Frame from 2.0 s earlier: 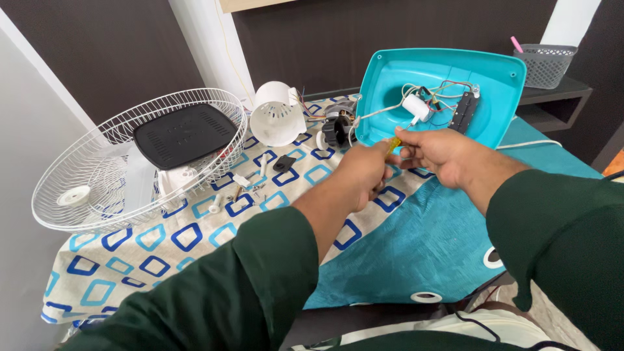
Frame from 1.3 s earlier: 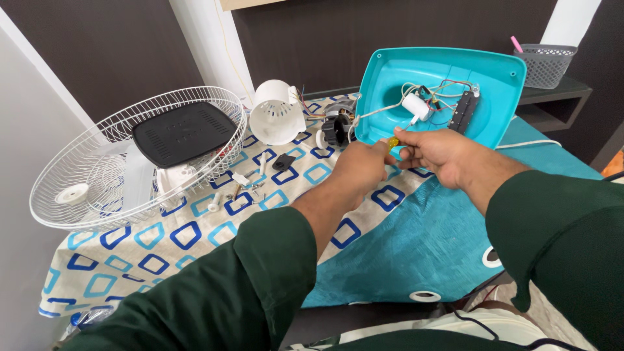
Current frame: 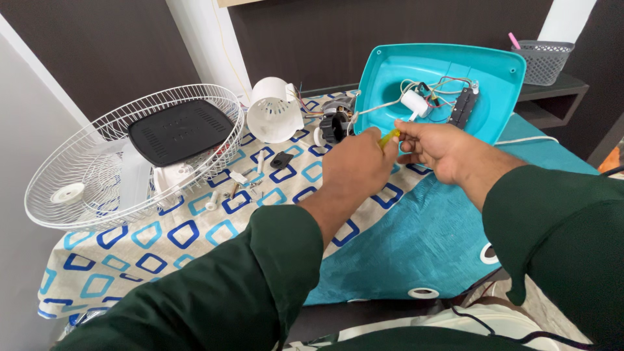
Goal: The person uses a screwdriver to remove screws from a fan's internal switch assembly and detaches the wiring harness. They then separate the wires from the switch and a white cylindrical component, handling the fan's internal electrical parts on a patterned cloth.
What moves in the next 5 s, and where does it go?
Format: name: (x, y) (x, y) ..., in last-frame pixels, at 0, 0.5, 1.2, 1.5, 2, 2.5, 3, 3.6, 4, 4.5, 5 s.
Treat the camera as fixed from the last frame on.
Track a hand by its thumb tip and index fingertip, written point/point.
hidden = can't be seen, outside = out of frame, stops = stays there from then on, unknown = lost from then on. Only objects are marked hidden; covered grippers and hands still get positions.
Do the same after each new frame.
yellow-handled screwdriver: (389, 137) (384, 133) (396, 132) (392, 136) (393, 134) (393, 136) (389, 134) (394, 135) (374, 127) (353, 147) (349, 122)
teal fan base with switch and wiring: (440, 95) (440, 95) (440, 95) (440, 95) (440, 95) (440, 95) (440, 95) (440, 95) (441, 99) (470, 106) (464, 110)
left hand: (394, 143)/(374, 151) (375, 128)/(374, 144) (384, 131)/(389, 153) (380, 127)/(389, 149) (379, 131)/(378, 150) (389, 146)/(368, 142) (381, 129)/(389, 144) (385, 136)/(392, 149) (369, 132)/(361, 161) (365, 164)/(343, 167) (375, 146)/(352, 139)
right hand: (395, 123)/(398, 139) (394, 123)/(391, 138) (396, 120)/(392, 135) (396, 120)/(398, 133) (396, 119)/(396, 136) (395, 122)/(395, 137) (394, 119)/(392, 133) (399, 121)/(394, 137) (383, 150)/(386, 162) (419, 165)/(436, 176) (491, 148)/(545, 121)

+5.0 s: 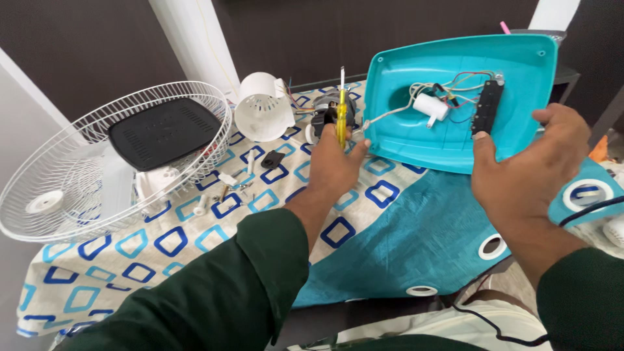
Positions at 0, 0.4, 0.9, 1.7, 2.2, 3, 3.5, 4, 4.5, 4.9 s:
yellow-handled screwdriver: (342, 117) (340, 121) (344, 119) (344, 119) (345, 119) (345, 119) (346, 118) (345, 118) (342, 118) (314, 127)
teal fan base with switch and wiring: (460, 102) (446, 98) (435, 102) (432, 101) (433, 100) (433, 100) (433, 101) (433, 102) (434, 101) (438, 98)
left hand: (369, 142)/(345, 134) (366, 145)/(351, 142) (375, 156)/(352, 141) (372, 158)/(350, 144) (372, 157)/(350, 144) (373, 159)/(351, 145) (373, 159)/(352, 145) (372, 159)/(351, 146) (375, 156)/(349, 139) (348, 166)/(320, 150)
right hand: (487, 140)/(542, 112) (509, 134)/(529, 108) (477, 127)/(494, 115) (414, 128)/(423, 133) (416, 128)/(426, 128) (422, 131)/(422, 125) (415, 126)/(422, 128) (415, 127)/(422, 128) (405, 145)/(410, 141) (356, 176)/(359, 169)

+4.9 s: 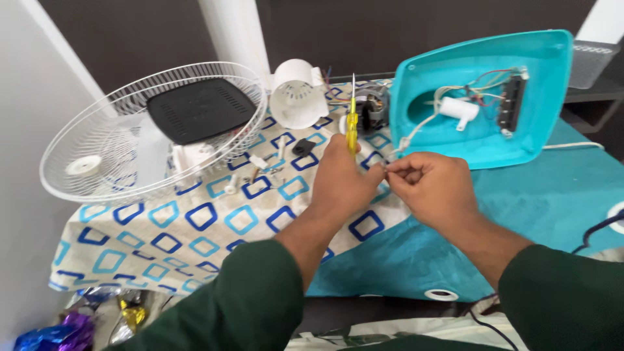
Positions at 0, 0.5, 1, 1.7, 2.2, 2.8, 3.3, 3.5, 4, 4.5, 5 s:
yellow-handled screwdriver: (352, 122) (255, 186) (249, 196) (329, 180) (544, 175) (537, 177) (535, 174) (536, 171) (529, 151) (531, 147) (525, 169)
teal fan base with switch and wiring: (480, 102) (480, 102) (480, 102) (480, 102) (480, 102) (449, 109) (452, 105) (452, 106) (454, 104) (452, 103) (448, 104)
left hand: (382, 165)/(355, 146) (270, 221)/(251, 210) (262, 223)/(246, 215) (345, 228)/(328, 199) (492, 189)/(479, 172) (493, 143)/(504, 150) (491, 149)/(504, 145) (492, 150)/(505, 145) (502, 160)/(508, 143) (512, 132)/(513, 144) (505, 139)/(507, 144)
right hand: (389, 176)/(392, 169) (301, 180)/(301, 174) (295, 183)/(298, 171) (317, 204)/(313, 191) (538, 167)/(520, 186) (540, 162)/(517, 175) (538, 159)/(518, 175) (536, 162)/(524, 173) (536, 159)/(553, 167) (541, 151)/(549, 153) (535, 152)/(526, 177)

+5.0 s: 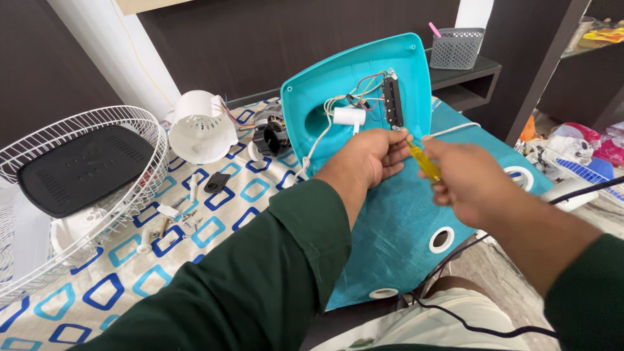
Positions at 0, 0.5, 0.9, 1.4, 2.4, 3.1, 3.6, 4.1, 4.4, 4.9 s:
yellow-handled screwdriver: (421, 159) (418, 158) (419, 162) (421, 155) (424, 160) (423, 160) (424, 159) (428, 162) (450, 152) (459, 98)
right hand: (424, 143)/(425, 165) (418, 159)/(417, 163) (424, 153)/(409, 165) (428, 158)/(425, 159) (429, 148)/(421, 162) (429, 150)/(416, 161) (420, 154)/(419, 154) (425, 166)/(424, 163) (458, 157)/(444, 165) (421, 129)/(441, 113)

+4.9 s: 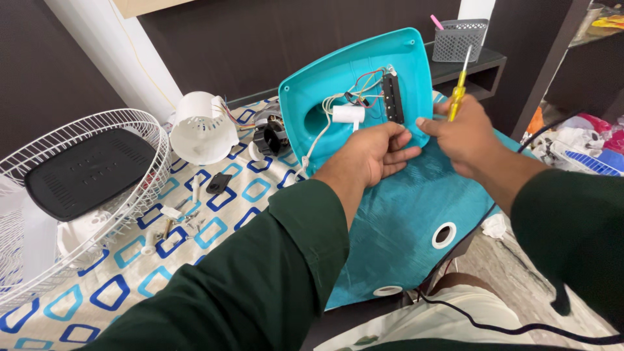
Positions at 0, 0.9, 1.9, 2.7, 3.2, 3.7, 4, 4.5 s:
yellow-handled screwdriver: (458, 93) (448, 100) (449, 97) (436, 93) (434, 98) (441, 96) (453, 96) (440, 96)
left hand: (400, 128)/(407, 133) (405, 130)/(410, 130) (412, 127)/(417, 139) (180, 220)/(182, 218) (170, 233)/(174, 227) (184, 213)/(181, 199) (269, 165)/(266, 155) (383, 109)/(376, 69)
right hand: (420, 124)/(440, 109) (419, 127)/(433, 120) (415, 123)/(435, 117) (415, 121)/(429, 118) (412, 125)/(425, 118) (412, 121)/(430, 125) (423, 109)/(434, 116) (434, 111)/(425, 117)

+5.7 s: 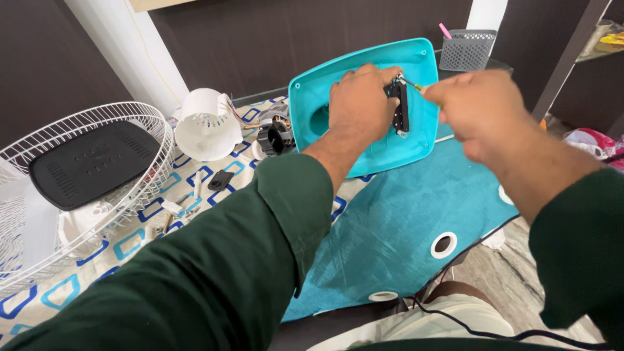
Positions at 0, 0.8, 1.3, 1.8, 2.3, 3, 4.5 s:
yellow-handled screwdriver: (422, 90) (431, 85) (431, 81) (431, 80) (432, 79) (421, 81) (422, 80)
right hand: (426, 93)/(430, 97) (429, 94)/(430, 76) (422, 87)/(439, 76) (428, 86)/(433, 73) (421, 82)/(432, 62) (427, 81)/(445, 60) (424, 70)/(445, 60)

